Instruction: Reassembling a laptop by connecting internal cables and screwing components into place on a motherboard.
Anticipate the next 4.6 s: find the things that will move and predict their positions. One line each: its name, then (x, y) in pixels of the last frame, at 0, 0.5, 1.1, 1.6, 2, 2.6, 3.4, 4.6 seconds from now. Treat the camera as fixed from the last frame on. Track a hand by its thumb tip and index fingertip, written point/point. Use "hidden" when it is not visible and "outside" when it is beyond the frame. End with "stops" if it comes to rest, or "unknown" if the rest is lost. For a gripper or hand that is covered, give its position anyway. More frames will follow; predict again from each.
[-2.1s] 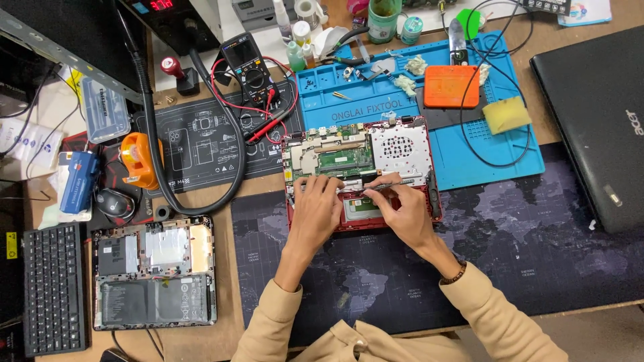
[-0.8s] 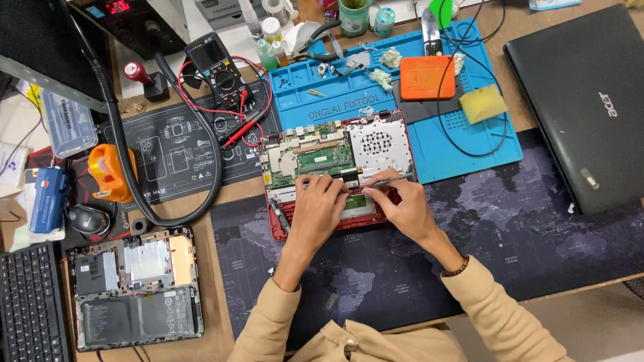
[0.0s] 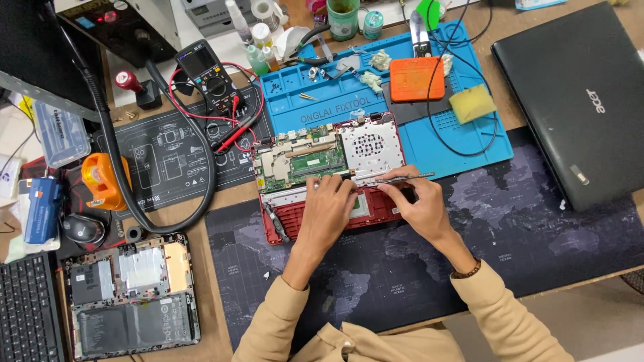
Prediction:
metal tweezers: (406, 178) (398, 180) (417, 176) (432, 178) (435, 177) (462, 160) (419, 167) (435, 166)
left hand: (355, 194)/(354, 190) (355, 193)/(355, 186) (360, 190)/(359, 186) (367, 187)/(366, 185) (379, 187)/(379, 182) (389, 188)/(387, 184) (397, 188)/(397, 187) (280, 212)/(265, 204)
right hand: (381, 184)/(382, 179) (376, 181)/(377, 180) (394, 182)/(394, 177) (407, 186)/(410, 179) (410, 183)/(412, 178) (445, 166)/(440, 173) (403, 194)/(422, 196) (386, 192)/(398, 171)

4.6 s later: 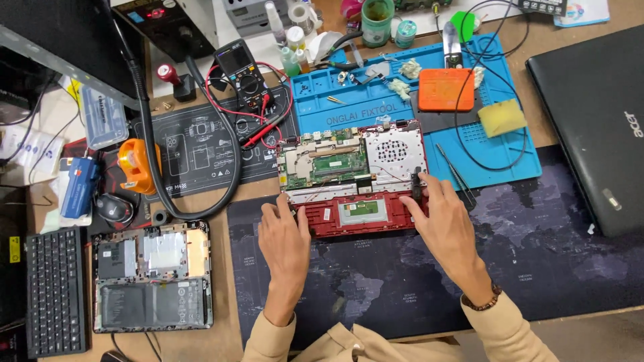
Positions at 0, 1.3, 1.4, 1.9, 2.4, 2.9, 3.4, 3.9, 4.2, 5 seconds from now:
metal tweezers: (455, 174) (455, 174) (455, 174) (455, 174) (455, 174) (455, 174) (455, 174) (477, 174) (473, 145) (344, 125)
black wired laptop speaker set: (292, 209) (292, 203) (304, 195) (422, 150) (545, 92) (514, 84) (522, 89) stops
left hand: (299, 209)/(286, 199) (286, 210)/(276, 188) (301, 205)/(291, 182) (415, 163)/(416, 133) (523, 115)/(516, 83) (524, 96)/(509, 67) (507, 93)/(516, 46) (465, 151)/(490, 135) (451, 151)/(458, 145) (327, 134)/(332, 128)
right hand: (406, 199)/(420, 178) (297, 214)/(296, 204) (311, 208)/(311, 198) (427, 164)/(431, 154) (545, 97)/(555, 90) (518, 94)/(527, 89) (490, 128)/(493, 127) (465, 169)/(471, 156) (475, 143)/(488, 130) (362, 126)/(363, 115)

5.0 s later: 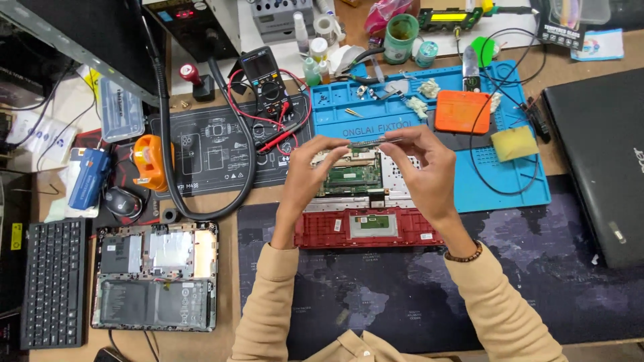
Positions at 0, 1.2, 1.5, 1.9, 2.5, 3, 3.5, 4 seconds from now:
metal tweezers: (364, 144) outside outside hidden hidden hidden hidden hidden
dark blue precision screwdriver: hidden outside outside outside outside outside outside (292, 11)
left hand: (347, 151)/(352, 145) (285, 40)/(286, 25) (283, 31)/(284, 19) (280, 29)/(281, 16) (277, 26)/(279, 14) (271, 26)/(274, 15) (273, 27)/(276, 16) (276, 64)/(268, 44)
right hand: (383, 146)/(385, 136) outside outside outside (281, 5)/outside outside outside (307, 5)/outside

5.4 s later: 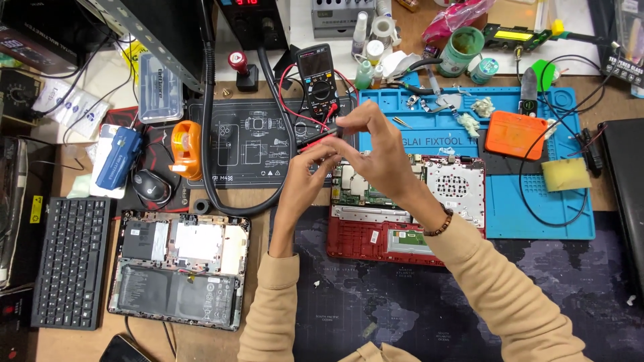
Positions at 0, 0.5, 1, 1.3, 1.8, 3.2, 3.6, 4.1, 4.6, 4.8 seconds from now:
dark blue precision screwdriver: (338, 131) (332, 133) (333, 130) (328, 148) (362, 131) (452, 136) (458, 137) (494, 125) (512, 117) (518, 122)
left hand: (342, 157)/(346, 157) (344, 143)/(341, 143) (349, 152)/(339, 143) (336, 157)/(329, 155) (331, 173)/(331, 160) (369, 158)/(374, 157) (383, 168)/(383, 166) (387, 114)/(387, 114) (379, 107)/(378, 106) (386, 106)/(381, 108)
right hand: (330, 140)/(340, 122) (321, 142)/(331, 120) (332, 135)/(335, 123) (323, 154)/(324, 140) (364, 132)/(376, 111) (463, 131)/(494, 119) (476, 129)/(508, 118) (513, 120)/(548, 113) (527, 112)/(565, 105) (534, 115)/(578, 107)

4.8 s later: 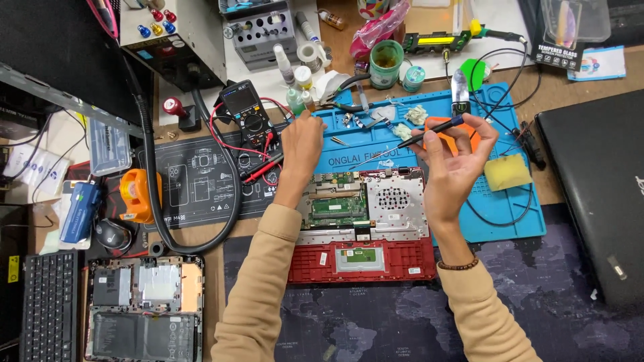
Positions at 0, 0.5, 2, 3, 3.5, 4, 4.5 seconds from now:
dark blue precision screwdriver: (415, 140) (360, 175) (331, 174) (336, 172) (322, 175) (328, 176) (331, 172)
left hand: (324, 126)/(319, 129) (318, 181)/(324, 174) (320, 188)/(333, 177) (330, 182)/(344, 176) (336, 181)/(324, 182) (332, 181)/(339, 178) (343, 180)/(329, 176)
right hand: (432, 130)/(470, 117) (366, 169)/(386, 151) (326, 178)/(329, 165) (325, 172)/(336, 164) (304, 188)/(313, 174) (324, 168)/(327, 163) (321, 180)/(333, 169)

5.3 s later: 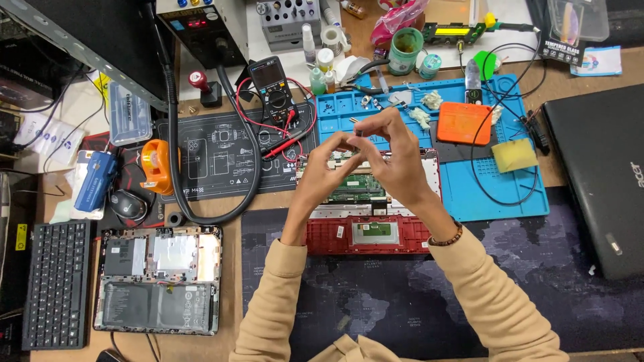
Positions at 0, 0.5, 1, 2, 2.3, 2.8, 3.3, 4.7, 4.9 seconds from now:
dark blue precision screwdriver: (357, 139) (352, 143) (346, 140) (403, 126) (416, 138) (407, 142) (412, 139) (329, 154) (320, 151)
left hand: (365, 156)/(364, 148) (360, 154)/(351, 153) (358, 150)/(355, 148) (355, 166)/(354, 165) (347, 149)/(345, 147) (347, 100)/(347, 98) (340, 96)/(343, 96) (326, 166)/(340, 161) (326, 164)/(330, 164)
right hand: (356, 136)/(361, 126) (340, 151)/(352, 134) (338, 152)/(345, 128) (404, 129)/(444, 101) (425, 128)/(433, 118) (414, 132)/(420, 121) (420, 132)/(425, 121) (319, 160)/(331, 146) (317, 154)/(322, 147)

